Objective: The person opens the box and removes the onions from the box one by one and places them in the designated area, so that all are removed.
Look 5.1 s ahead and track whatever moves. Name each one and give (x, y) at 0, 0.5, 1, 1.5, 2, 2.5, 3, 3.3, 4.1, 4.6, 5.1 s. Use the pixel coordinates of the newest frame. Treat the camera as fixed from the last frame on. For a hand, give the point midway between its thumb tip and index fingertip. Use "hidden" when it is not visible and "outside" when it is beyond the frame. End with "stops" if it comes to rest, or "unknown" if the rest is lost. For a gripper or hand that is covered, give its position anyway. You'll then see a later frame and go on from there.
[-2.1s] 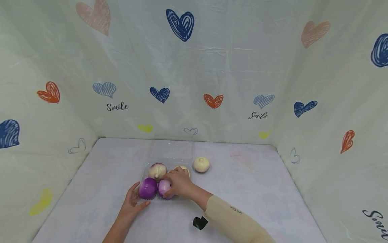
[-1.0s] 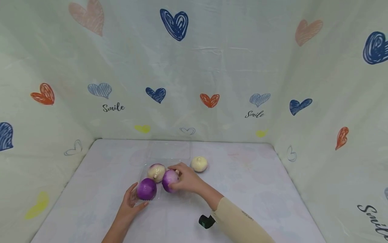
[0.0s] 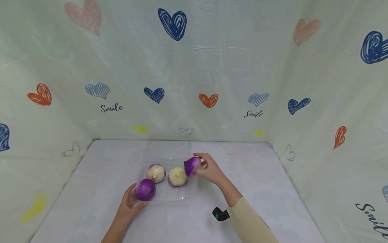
purple onion: (193, 166) (206, 161) (214, 160) (218, 160) (217, 164) stops
right hand: (191, 164) (206, 159) (215, 160) (220, 162) (219, 167) (217, 168) (216, 169) (216, 169) (217, 163) (201, 163) (185, 170)

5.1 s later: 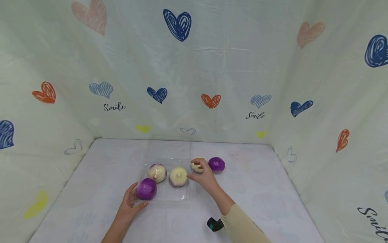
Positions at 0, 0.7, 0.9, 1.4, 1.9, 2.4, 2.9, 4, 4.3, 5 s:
white onion: (179, 177) (179, 177) (178, 177) (178, 178) (177, 180) (178, 179) (186, 169) (216, 161) (224, 161) (234, 163)
right hand: (187, 170) (177, 176) (176, 177) (174, 179) (173, 181) (174, 180) (182, 170) (213, 163) (222, 162) (233, 163)

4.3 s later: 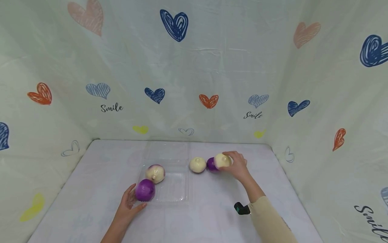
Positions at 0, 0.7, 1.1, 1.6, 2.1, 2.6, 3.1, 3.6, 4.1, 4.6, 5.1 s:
white onion: (222, 161) (233, 163) stops
right hand: (220, 162) (231, 163) (232, 165) (230, 165) (229, 165) (230, 165) (229, 162) (217, 160) (198, 167) (180, 174) (167, 181)

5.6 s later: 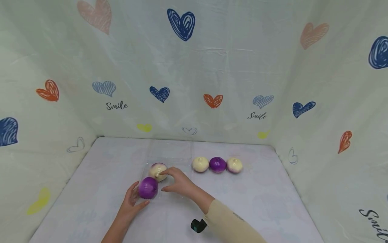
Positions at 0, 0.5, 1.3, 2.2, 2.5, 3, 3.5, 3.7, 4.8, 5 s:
purple onion: (149, 188) (149, 188) (149, 189) (149, 189) (150, 188) (158, 186) (171, 181) (179, 179) (216, 168) (223, 168)
right hand: (157, 184) (150, 189) (143, 191) (143, 191) (143, 190) (151, 187) (165, 182) (172, 180) (212, 168) (220, 168)

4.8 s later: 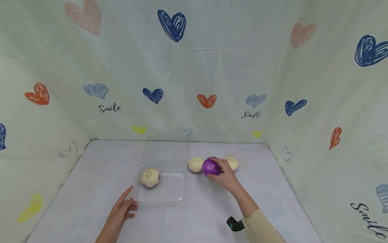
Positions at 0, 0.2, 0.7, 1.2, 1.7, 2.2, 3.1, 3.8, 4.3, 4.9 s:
purple onion: (212, 167) (219, 167) (233, 166) (242, 165) stops
right hand: (208, 168) (215, 168) (231, 166) (241, 165) (245, 165) (247, 165) (246, 165) (246, 164) (238, 156) (212, 159)

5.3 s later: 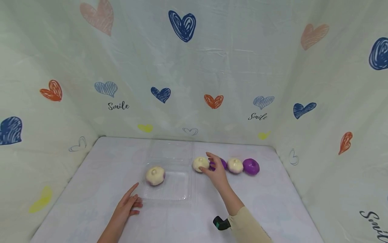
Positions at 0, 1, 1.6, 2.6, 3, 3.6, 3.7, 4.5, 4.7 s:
white onion with purple tinge: (156, 176) (156, 176) (155, 176) (154, 178) (154, 178) (159, 172) (161, 170) (179, 165) (186, 163)
right hand: (201, 162) (167, 168) (154, 176) (150, 178) (150, 179) (156, 173) (158, 171) (177, 165) (185, 164)

